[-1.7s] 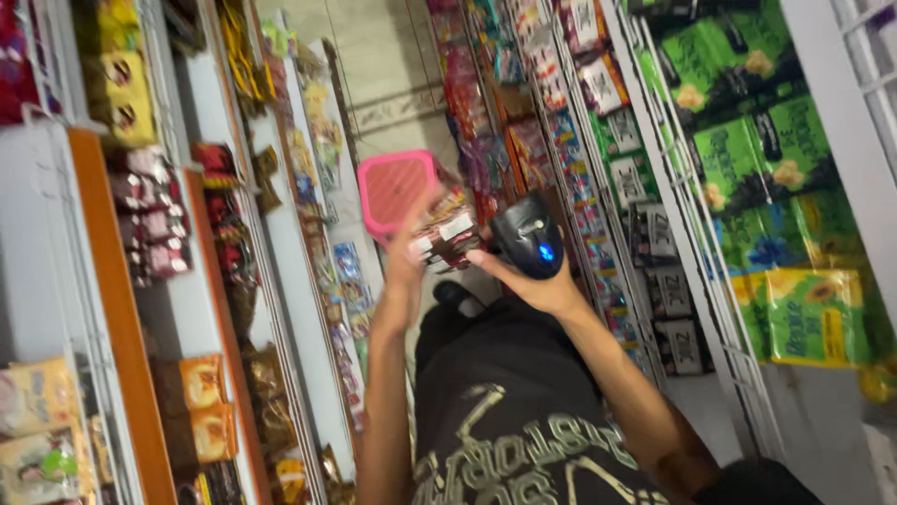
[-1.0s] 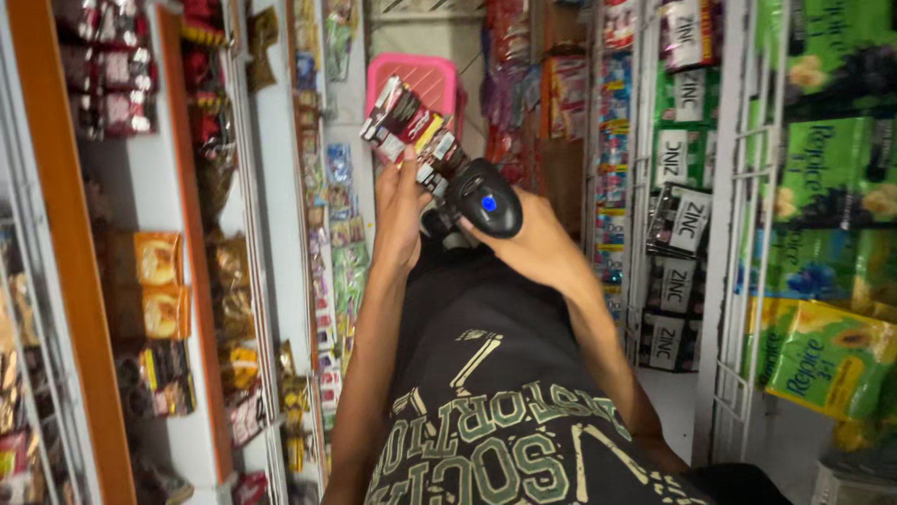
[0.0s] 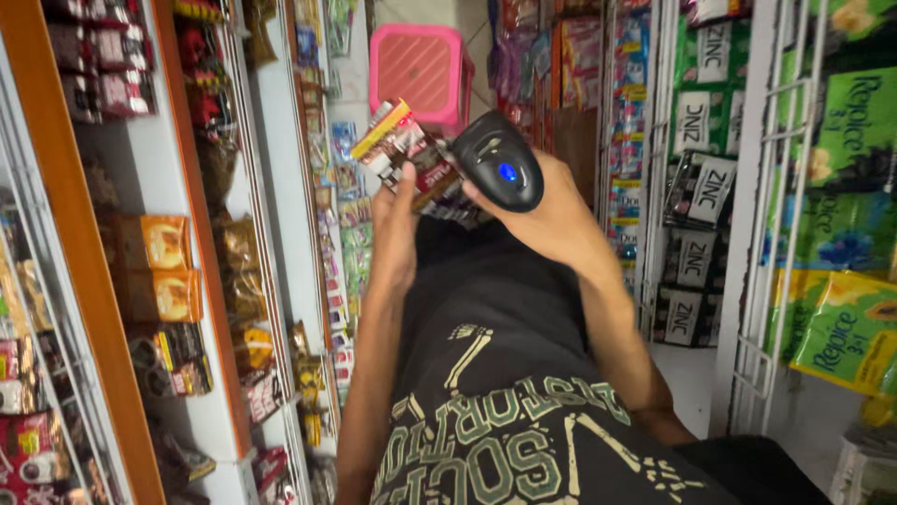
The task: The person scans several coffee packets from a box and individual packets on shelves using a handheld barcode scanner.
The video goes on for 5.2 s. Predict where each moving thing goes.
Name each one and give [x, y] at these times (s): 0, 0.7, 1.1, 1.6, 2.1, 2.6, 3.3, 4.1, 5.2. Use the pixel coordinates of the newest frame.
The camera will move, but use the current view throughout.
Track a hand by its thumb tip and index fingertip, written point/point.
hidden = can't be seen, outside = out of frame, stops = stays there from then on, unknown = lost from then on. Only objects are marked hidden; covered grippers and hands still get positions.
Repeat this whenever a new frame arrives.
black handheld barcode scanner: [498, 161] [507, 200] [497, 199] [511, 173] [540, 160] [547, 130] [482, 184] [487, 194] [517, 165]
strip of red and yellow ABC coffee sachets: [411, 161] [388, 149] [384, 141] [403, 165] [443, 161] [463, 169] [391, 157] [354, 177] [379, 150]
left hand: [411, 170]/[431, 169] [369, 152]/[396, 131] [365, 146]/[402, 121] [379, 157]/[413, 133] [434, 174]/[454, 157] [466, 192]/[464, 165] [392, 175]/[398, 150] [347, 195]/[361, 163] [419, 187]/[398, 152]
right hand: [469, 188]/[486, 175] [491, 234]/[495, 208] [485, 233]/[488, 208] [485, 219]/[488, 180] [485, 205]/[497, 178] [498, 158]/[507, 152] [467, 224]/[473, 205] [474, 235]/[470, 188] [482, 193]/[492, 166]

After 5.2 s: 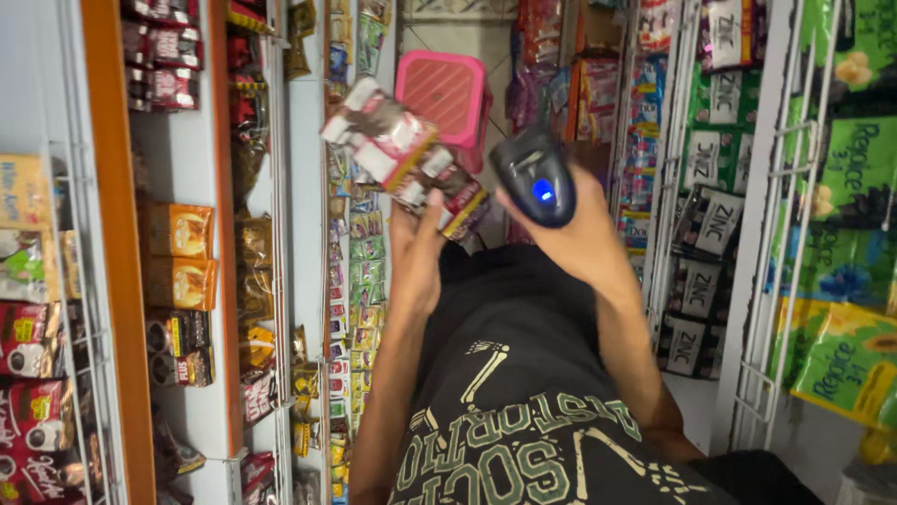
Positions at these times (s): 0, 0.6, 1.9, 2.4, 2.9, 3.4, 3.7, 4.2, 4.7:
black handheld barcode scanner: [534, 178] [506, 203] [627, 133] [528, 201] [502, 204] [418, 262] [405, 290] [385, 331] [453, 306]
strip of red and yellow ABC coffee sachets: [405, 157] [364, 148] [465, 110] [396, 104] [353, 143] [265, 217] [259, 239] [283, 289] [319, 301]
left hand: [440, 193]/[421, 161] [372, 171]/[379, 147] [475, 140]/[494, 121] [426, 123]/[449, 100] [364, 154]/[400, 135] [249, 217]/[295, 183] [238, 243]/[281, 207] [285, 305]/[326, 266] [252, 300]/[271, 268]
right hand: [500, 201]/[510, 177] [490, 237]/[492, 216] [564, 168]/[562, 147] [498, 231]/[509, 228] [475, 240]/[486, 233] [407, 298]/[424, 284] [393, 320]/[405, 297] [357, 358]/[354, 313] [434, 346]/[436, 312]

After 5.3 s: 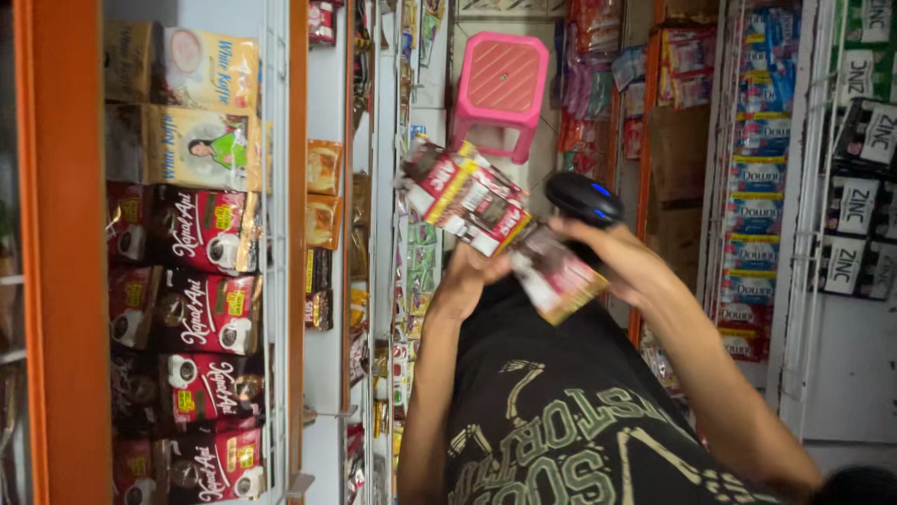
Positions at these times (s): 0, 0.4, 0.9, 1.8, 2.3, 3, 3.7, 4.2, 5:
black handheld barcode scanner: [583, 202] [552, 209] [571, 204] [663, 178] [590, 200] [566, 181] [687, 142] [582, 254] [555, 225]
strip of red and yellow ABC coffee sachets: [493, 222] [440, 220] [474, 233] [495, 219] [464, 235] [569, 280] [593, 142] [491, 240] [488, 239]
left hand: [509, 258]/[492, 200] [488, 267]/[485, 223] [463, 233]/[487, 212] [416, 236]/[406, 215] [484, 254]/[474, 230] [577, 324]/[614, 292] [551, 263]/[564, 238] [443, 239]/[478, 209] [467, 225]/[465, 206]
right hand: [560, 231]/[553, 218] [551, 216]/[537, 230] [538, 252]/[545, 216] [617, 225]/[635, 196] [560, 235]/[576, 204] [550, 198]/[538, 188] [606, 201]/[635, 161] [570, 297]/[573, 258] [543, 294]/[532, 236]

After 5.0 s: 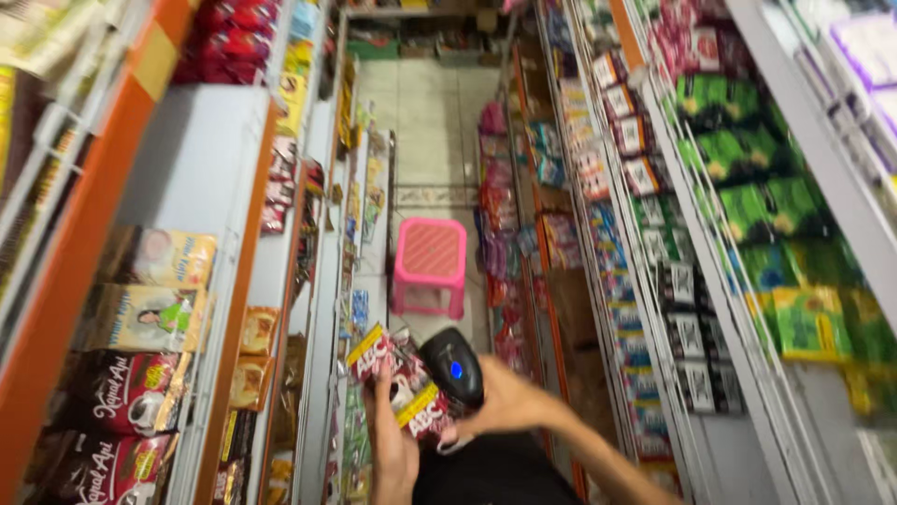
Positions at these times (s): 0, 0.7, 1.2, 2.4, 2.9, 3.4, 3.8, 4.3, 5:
black handheld barcode scanner: [453, 368] [429, 371] [440, 358] [461, 348] [502, 340] [485, 377] [459, 379] [428, 378] [424, 303]
strip of red and yellow ABC coffee sachets: [401, 386] [385, 385] [400, 396] [429, 390] [464, 378] [463, 412] [432, 427] [433, 440] [427, 370]
left hand: [383, 375]/[384, 358] [369, 369]/[374, 347] [369, 375]/[364, 351] [426, 411]/[423, 387] [446, 393]/[458, 369] [440, 370]/[423, 341] [400, 390]/[383, 371] [368, 403]/[358, 393] [419, 373]/[393, 339]
right hand: [447, 432]/[436, 379] [422, 426]/[406, 357] [443, 408]/[430, 361] [442, 386]/[437, 351] [467, 381]/[473, 348] [468, 417]/[467, 392] [466, 446]/[449, 387] [436, 365]/[409, 394] [426, 321]/[400, 338]

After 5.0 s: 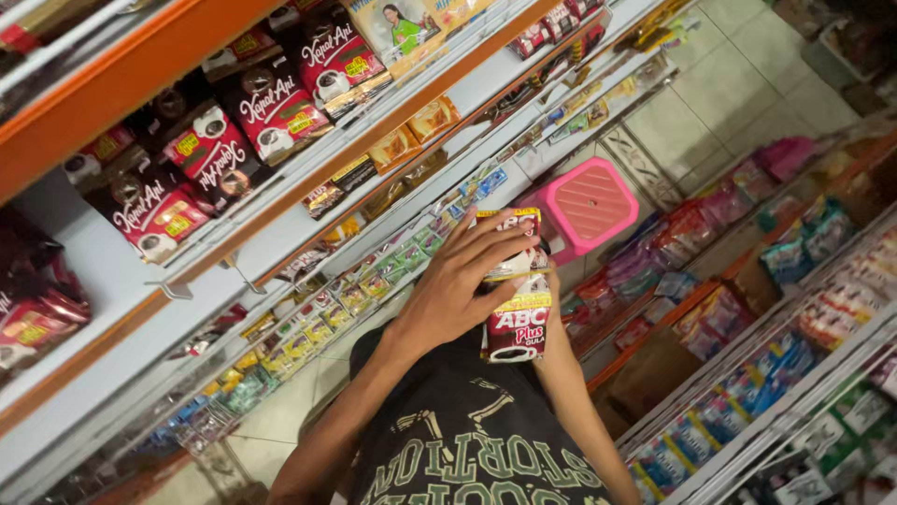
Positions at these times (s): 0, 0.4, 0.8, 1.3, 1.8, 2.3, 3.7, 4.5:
black handheld barcode scanner: [567, 239] [616, 200] [630, 149] [546, 183] [578, 197] [646, 184] [472, 167] [408, 196]
strip of red and yellow ABC coffee sachets: [514, 286] [585, 232] [589, 206] [482, 252] [495, 246] [475, 204] [380, 313] [393, 292]
left hand: [521, 285]/[534, 239] [600, 239]/[605, 210] [628, 234]/[572, 169] [463, 282]/[472, 254] [468, 271]/[489, 239] [443, 257]/[475, 177] [366, 353]/[378, 312] [314, 389]/[352, 301]
right hand: [547, 252]/[514, 240] [617, 204]/[587, 195] [614, 184]/[598, 161] [552, 220]/[540, 211] [580, 213]/[561, 215] [654, 161]/[634, 168] [483, 184]/[455, 175] [415, 245]/[403, 210]

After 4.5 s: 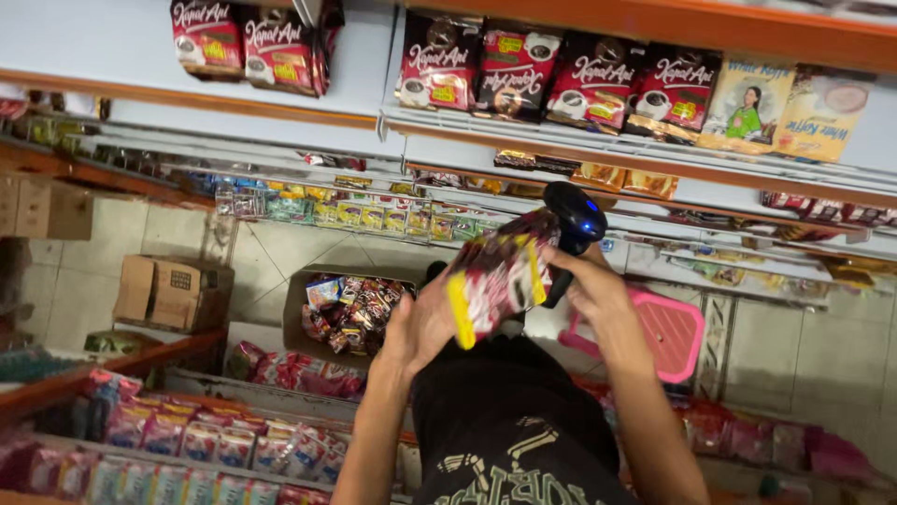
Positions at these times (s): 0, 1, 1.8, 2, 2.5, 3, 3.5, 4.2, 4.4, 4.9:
black handheld barcode scanner: [573, 217] [468, 138] [448, 135] [443, 150] [442, 169] [455, 161] [532, 285] [505, 397] [496, 381] [516, 302]
strip of red and yellow ABC coffee sachets: [502, 278] [391, 107] [391, 63] [378, 59] [367, 63] [357, 67] stops
left hand: [412, 301]/[475, 257] [382, 133]/[335, 70] [369, 44]/[370, 33] [362, 40]/[356, 23] [399, 85]/[388, 44] [456, 217]/[453, 195] [575, 319]/[575, 325] [503, 339]/[476, 323] [523, 346]/[490, 327] [568, 297]/[549, 266]
right hand: [543, 257]/[555, 221] [413, 166]/[436, 138] [436, 146]/[441, 113] [431, 160]/[437, 117] [434, 173]/[447, 124] [426, 172]/[444, 109] [535, 308]/[536, 295] [532, 393]/[488, 381] [526, 378]/[482, 365] [547, 322]/[519, 300]

